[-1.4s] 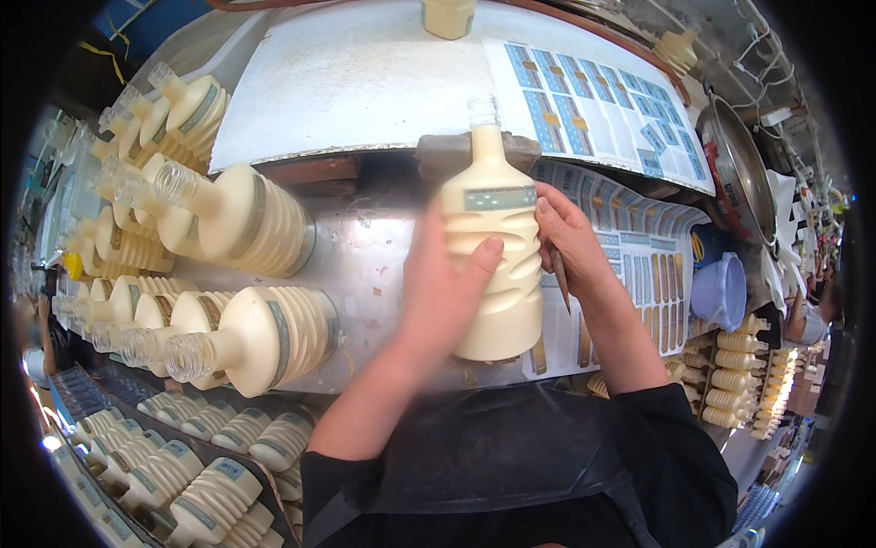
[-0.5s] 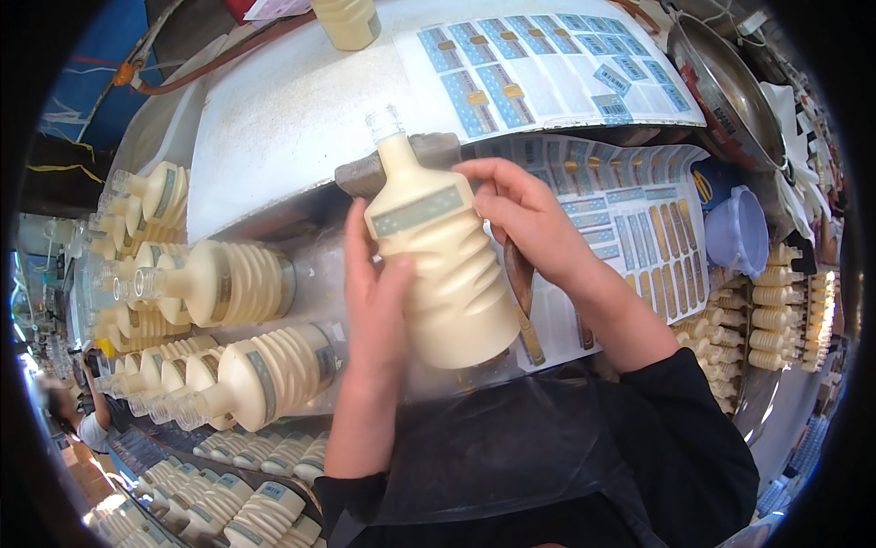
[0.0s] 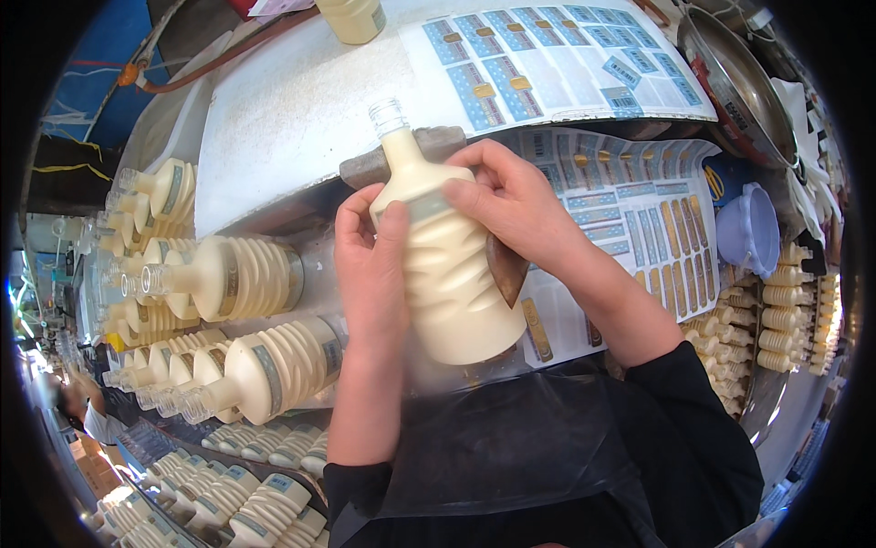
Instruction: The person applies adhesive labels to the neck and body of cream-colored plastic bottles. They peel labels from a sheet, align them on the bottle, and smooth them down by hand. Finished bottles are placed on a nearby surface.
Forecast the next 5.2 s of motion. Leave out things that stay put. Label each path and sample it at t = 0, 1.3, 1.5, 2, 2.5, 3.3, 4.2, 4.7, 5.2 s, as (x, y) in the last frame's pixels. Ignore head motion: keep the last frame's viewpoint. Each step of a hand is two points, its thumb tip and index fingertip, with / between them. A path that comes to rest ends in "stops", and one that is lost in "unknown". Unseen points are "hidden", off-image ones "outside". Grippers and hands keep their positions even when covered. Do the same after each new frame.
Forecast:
brown flat scraper: (506, 271) (516, 312) (514, 317) (515, 312) (532, 290) (522, 252) (511, 265) (516, 263) (501, 170)
left hand: (388, 200)/(383, 188) (443, 262)/(364, 208) (437, 265)/(374, 205) (435, 276)/(372, 210) (462, 267)/(374, 216) (369, 213)/(382, 193) (384, 205)/(378, 191) (372, 207)/(379, 194) (350, 205)/(378, 189)
right hand: (442, 189)/(452, 175) (491, 220)/(472, 183) (497, 233)/(476, 194) (497, 225)/(477, 186) (497, 212)/(471, 185) (467, 163)/(447, 165) (445, 184)/(449, 174) (454, 177)/(444, 172) (504, 136)/(481, 123)

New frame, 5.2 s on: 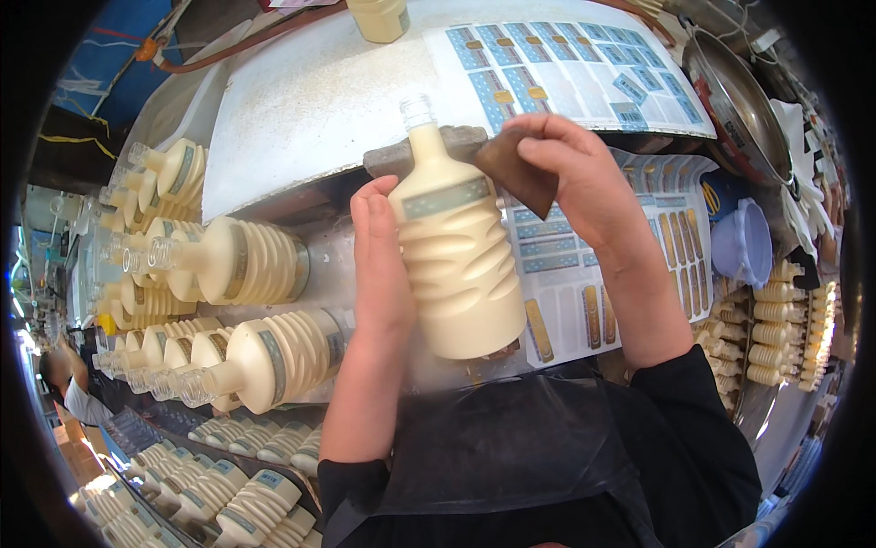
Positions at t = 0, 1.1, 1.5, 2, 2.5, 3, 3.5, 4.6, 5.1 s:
brown flat scraper: (517, 171) (425, 224) (415, 213) (422, 144) (417, 134) (480, 128) (481, 135) (516, 244) (507, 248)
left hand: (371, 193)/(397, 182) (382, 198)/(404, 185) (376, 204)/(407, 183) (372, 205)/(407, 183) (369, 205)/(409, 185) (413, 195)/(402, 183) (441, 204)/(399, 180) (450, 185)/(403, 157) (445, 184)/(401, 159)
right hand: (523, 140)/(501, 126) (454, 268)/(428, 249) (446, 254)/(424, 239) (444, 141)/(428, 90) (434, 165)/(424, 116) (495, 138)/(492, 104) (495, 148)/(494, 111) (460, 172)/(452, 193) (456, 178)/(444, 185)

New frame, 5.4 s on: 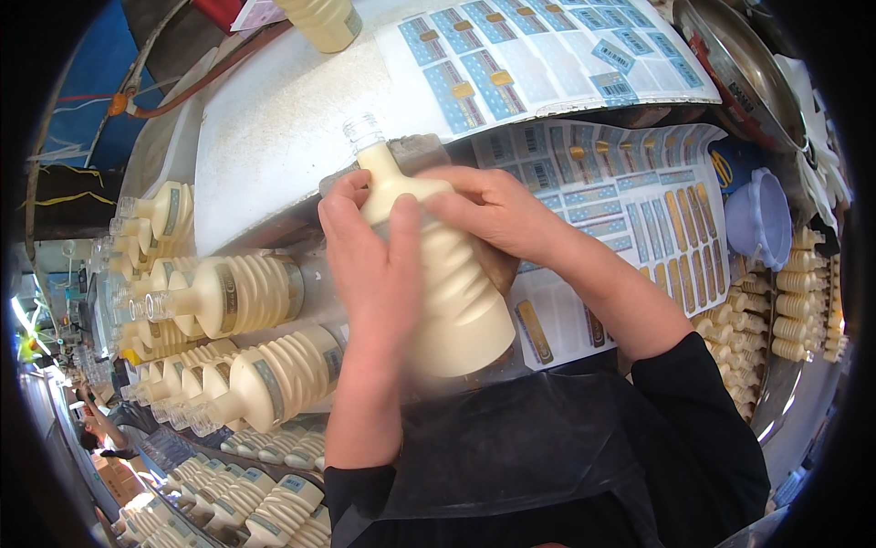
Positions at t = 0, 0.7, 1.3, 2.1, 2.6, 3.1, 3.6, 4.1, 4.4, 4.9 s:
brown flat scraper: (498, 266) (511, 270) (492, 270) (492, 294) (493, 284) (496, 279) (492, 267) (493, 275) (496, 281) (492, 273)
left hand: (404, 200)/(363, 178) (420, 215)/(360, 181) (391, 211)/(396, 191) (398, 212)/(402, 195) stops
right hand: (430, 205)/(411, 187) (448, 203)/(435, 191) (455, 202)/(447, 194) (458, 225)/(452, 203) (456, 214)/(454, 196) (458, 211)/(459, 196) (455, 197)/(453, 186) (451, 196)/(457, 191) (442, 198)/(442, 165) (456, 189)/(461, 156)

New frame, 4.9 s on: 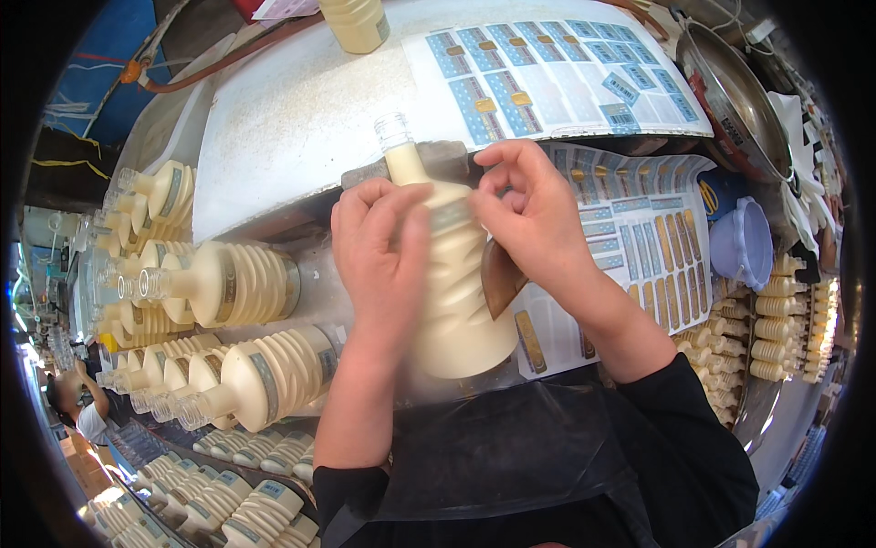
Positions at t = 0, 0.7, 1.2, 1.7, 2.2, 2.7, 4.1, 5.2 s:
brown flat scraper: (501, 278) (500, 277) (516, 278) (498, 277) (519, 274) (512, 275) (485, 211) (500, 271)
left hand: (420, 215)/(423, 195) (431, 216)/(421, 195) (433, 221)/(414, 194) (446, 216)/(394, 185) (424, 218)/(391, 187) (418, 211)/(393, 185) (370, 220)/(389, 199) (402, 219)/(386, 194)
right hand: (474, 196)/(479, 166) (453, 194)/(445, 190) (461, 197)/(446, 192) (454, 189)/(433, 188) (462, 200)/(436, 183) (451, 205)/(433, 185) (497, 191)/(488, 163) (447, 201)/(444, 196)

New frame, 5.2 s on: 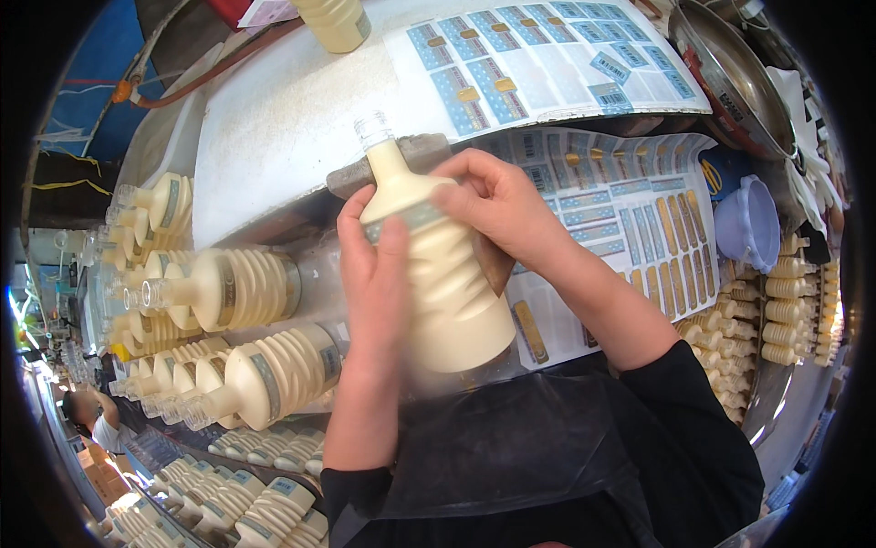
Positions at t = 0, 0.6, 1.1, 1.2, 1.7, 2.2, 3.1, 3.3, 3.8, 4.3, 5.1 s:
brown flat scraper: (494, 262) (487, 198) (450, 210) (416, 226) (428, 205) (440, 185) (501, 157) (489, 271) (498, 248) (480, 181) (593, 189)
left hand: (390, 215)/(376, 190) (404, 282)/(371, 243) (482, 362)/(389, 266) (484, 355)/(401, 270) (494, 339)/(436, 280) (486, 355)/(391, 274) (334, 212)/(381, 200) (352, 205)/(393, 201) (344, 213)/(389, 203) (436, 278)/(373, 216) (444, 312)/(374, 255)
right hand: (436, 194)/(434, 189) (490, 181)/(478, 159) (471, 244)/(456, 228) (463, 257)/(441, 238) (400, 308)/(388, 297) (450, 169)/(456, 143) (500, 119)/(482, 112) (439, 182)/(437, 177) (451, 175)/(427, 179) (483, 186)/(482, 157) (589, 131)/(584, 120)

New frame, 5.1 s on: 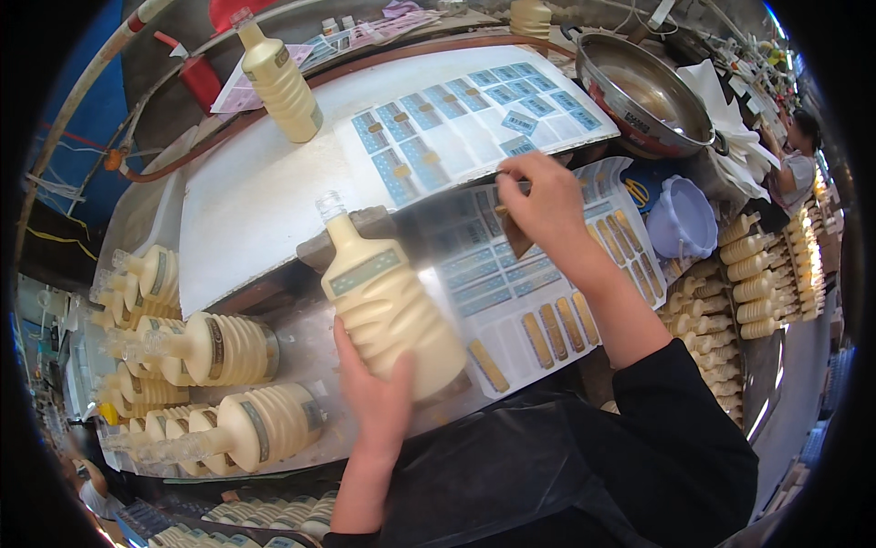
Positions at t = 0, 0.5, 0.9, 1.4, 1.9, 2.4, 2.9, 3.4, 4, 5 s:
brown flat scraper: (516, 230) (512, 292) (506, 351) (490, 372) (476, 390) (480, 391) (483, 390) (485, 387) (482, 390) (426, 360)
blue barcode label: (519, 148) (510, 156) (448, 308) (414, 366) (414, 365) (417, 367) (418, 366) (416, 365) (416, 365) (409, 372)
left hand: (404, 357)/(339, 315) (385, 367)/(336, 331) (402, 381)/(362, 354) (387, 352)/(356, 332) (401, 366)/(355, 337) (405, 370)/(354, 339) (409, 369)/(356, 338) (399, 371)/(353, 336) (407, 371)/(354, 337) (382, 364)/(353, 339)
right hand: (504, 182)/(499, 174) (523, 170)/(516, 155) (458, 300)/(457, 295) (441, 388)/(442, 389) (431, 353)/(447, 308) (428, 356)/(446, 307) (430, 354)/(447, 308) (431, 351)/(440, 307) (429, 357)/(442, 305) (441, 358)/(436, 334)

